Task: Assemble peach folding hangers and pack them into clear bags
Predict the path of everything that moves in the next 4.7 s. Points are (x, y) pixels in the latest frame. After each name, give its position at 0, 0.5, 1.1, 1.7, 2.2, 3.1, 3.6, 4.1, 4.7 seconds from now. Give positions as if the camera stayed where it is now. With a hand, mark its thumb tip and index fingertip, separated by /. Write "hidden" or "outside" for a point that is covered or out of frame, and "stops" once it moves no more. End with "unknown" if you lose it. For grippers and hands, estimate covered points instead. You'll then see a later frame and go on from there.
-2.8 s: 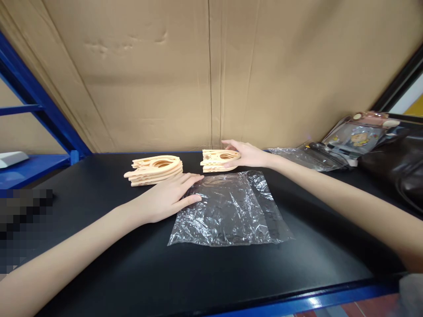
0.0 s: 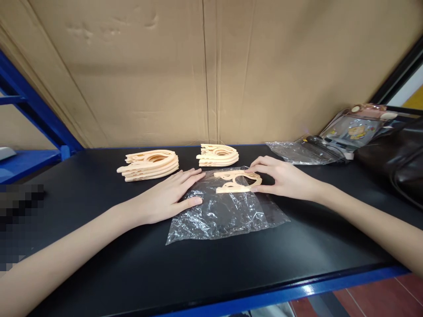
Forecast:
peach folding hanger: (238, 181) (230, 181) (222, 183) (216, 182) (208, 184) stops
peach folding hanger: (219, 149) (219, 149) (219, 149) (219, 149) (219, 149) (219, 149) (216, 149) (219, 151) (272, 185)
left hand: (202, 200)/(205, 174) (203, 201)/(207, 176) (209, 205)/(215, 183) (206, 198)/(209, 173) (204, 198)/(208, 173) (203, 194)/(210, 177) (200, 189)/(210, 176) stops
right hand: (252, 190)/(246, 177) (247, 189)/(254, 180) (244, 187)/(251, 176) (243, 184)/(250, 180) (244, 192)/(244, 188) (247, 163)/(248, 159) (215, 162)/(214, 140) (221, 159)/(216, 138) (279, 197)/(261, 168)

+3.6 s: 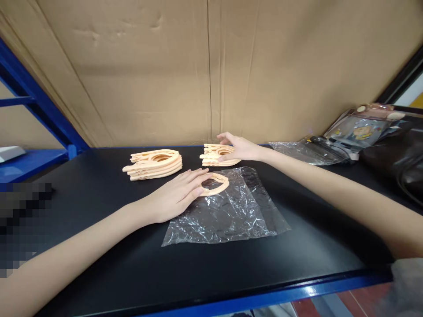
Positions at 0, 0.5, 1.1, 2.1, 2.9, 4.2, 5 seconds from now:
peach folding hanger: (219, 149) (222, 150) (275, 185) (244, 208) (223, 215) (204, 222) (203, 223)
right hand: (218, 161)/(217, 139) (224, 159)/(219, 138) (283, 197)/(264, 168) (269, 217)/(247, 180) (264, 220)/(245, 185) (266, 228)/(239, 189) (260, 244)/(231, 194)

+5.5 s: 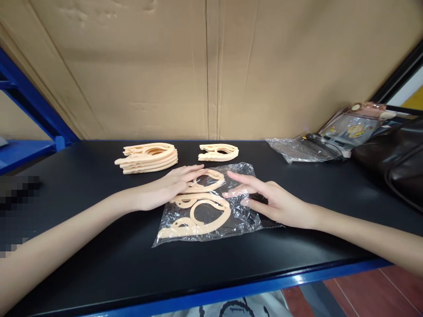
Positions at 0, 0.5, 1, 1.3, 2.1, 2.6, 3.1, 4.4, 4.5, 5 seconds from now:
peach folding hanger: (197, 216) (194, 216) (195, 217) (210, 221) stops
peach folding hanger: (219, 150) (219, 150) (219, 150) (219, 150) (216, 149) (256, 156) (256, 182) (221, 182) (220, 182) (216, 181)
clear plastic bag: (216, 203) (215, 203) (215, 204) (217, 206) (217, 206) (217, 206) (218, 206) (227, 207) stops
left hand: (193, 181)/(207, 171) (191, 181)/(205, 171) (193, 182)/(206, 172) (185, 168)/(198, 158) (190, 171)/(193, 176) (189, 171)/(194, 169) (189, 169)/(193, 169) (195, 171)/(202, 177) (195, 173)/(203, 175) (203, 187)/(213, 176)
right hand: (245, 203)/(227, 172) (225, 230)/(213, 167) (227, 229)/(215, 167) (253, 170)/(237, 156) (221, 161)/(214, 141) (260, 169)/(250, 137) (264, 197)/(249, 166) (236, 194)/(236, 152) (235, 191)/(238, 152) (235, 190)/(239, 155)

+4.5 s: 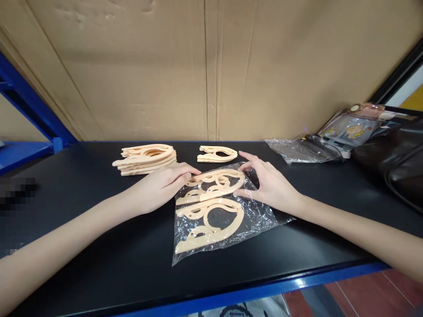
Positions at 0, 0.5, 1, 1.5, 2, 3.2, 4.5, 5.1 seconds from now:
peach folding hanger: (219, 184) (215, 183) (209, 187) (207, 186) (207, 184) stops
peach folding hanger: (217, 153) (217, 153) (217, 153) (217, 153) (217, 153) (217, 153) (233, 145) (281, 179)
left hand: (193, 175)/(201, 177) (201, 189)/(212, 178) (205, 200)/(213, 175) (206, 200)/(215, 176) (205, 201)/(215, 176) (205, 199)/(215, 177) (197, 193)/(201, 171) (200, 192)/(212, 175)
right hand: (234, 193)/(236, 154) (234, 192)/(238, 157) (236, 187)/(235, 161) (240, 189)/(234, 167) (245, 195)/(228, 166) (247, 186)/(235, 162) (232, 157)/(228, 131) (294, 196)/(269, 157)

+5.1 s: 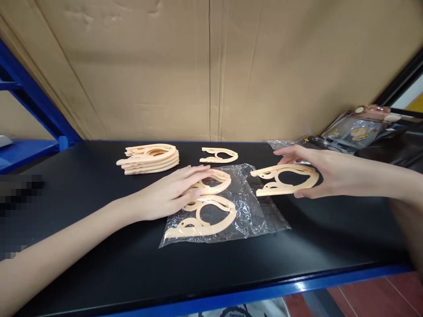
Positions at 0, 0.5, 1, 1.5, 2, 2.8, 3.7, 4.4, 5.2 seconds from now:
peach folding hanger: (286, 180) (262, 198) (242, 205) (227, 209) (216, 213) (207, 214) (204, 218) (202, 220) (204, 216)
left hand: (203, 191)/(215, 175) (202, 190)/(213, 174) (204, 190)/(215, 174) (206, 191)/(215, 175) (206, 192)/(215, 175) (205, 191)/(215, 175) (211, 192)/(218, 175) (209, 194)/(217, 174) (202, 242)/(232, 185)
right hand: (298, 197)/(273, 158) (280, 212)/(253, 168) (257, 223)/(239, 178) (257, 222)/(234, 177) (248, 214)/(235, 183) (242, 219)/(230, 189) (232, 235)/(220, 189) (235, 232)/(224, 192) (234, 221)/(220, 189)

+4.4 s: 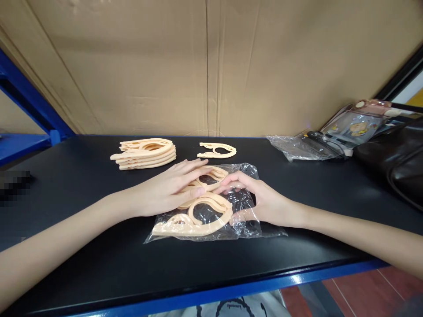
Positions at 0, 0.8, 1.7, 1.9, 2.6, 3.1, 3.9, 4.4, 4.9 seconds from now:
peach folding hanger: (197, 216) (199, 212) (200, 202) (198, 206) stops
peach folding hanger: (217, 150) (217, 150) (217, 150) (217, 150) (214, 149) (213, 150) (275, 178) (235, 180) (224, 183)
clear plastic bag: (214, 203) (215, 200) (218, 193) (219, 193) (219, 193) (219, 193) (219, 193) (216, 195) (216, 194)
left hand: (204, 190)/(213, 169) (197, 238)/(228, 181) (208, 198)/(217, 171) (210, 207)/(219, 175) (207, 209)/(214, 171) (201, 197)/(203, 167) (204, 197)/(204, 167) (204, 192)/(205, 165) (205, 194)/(206, 169)
right hand: (230, 228)/(219, 188) (229, 217)/(216, 184) (256, 184)/(235, 162) (261, 159)/(250, 146) (214, 153)/(217, 149) (210, 160)/(208, 143) (279, 188)/(265, 161) (240, 198)/(236, 168) (248, 201)/(236, 159)

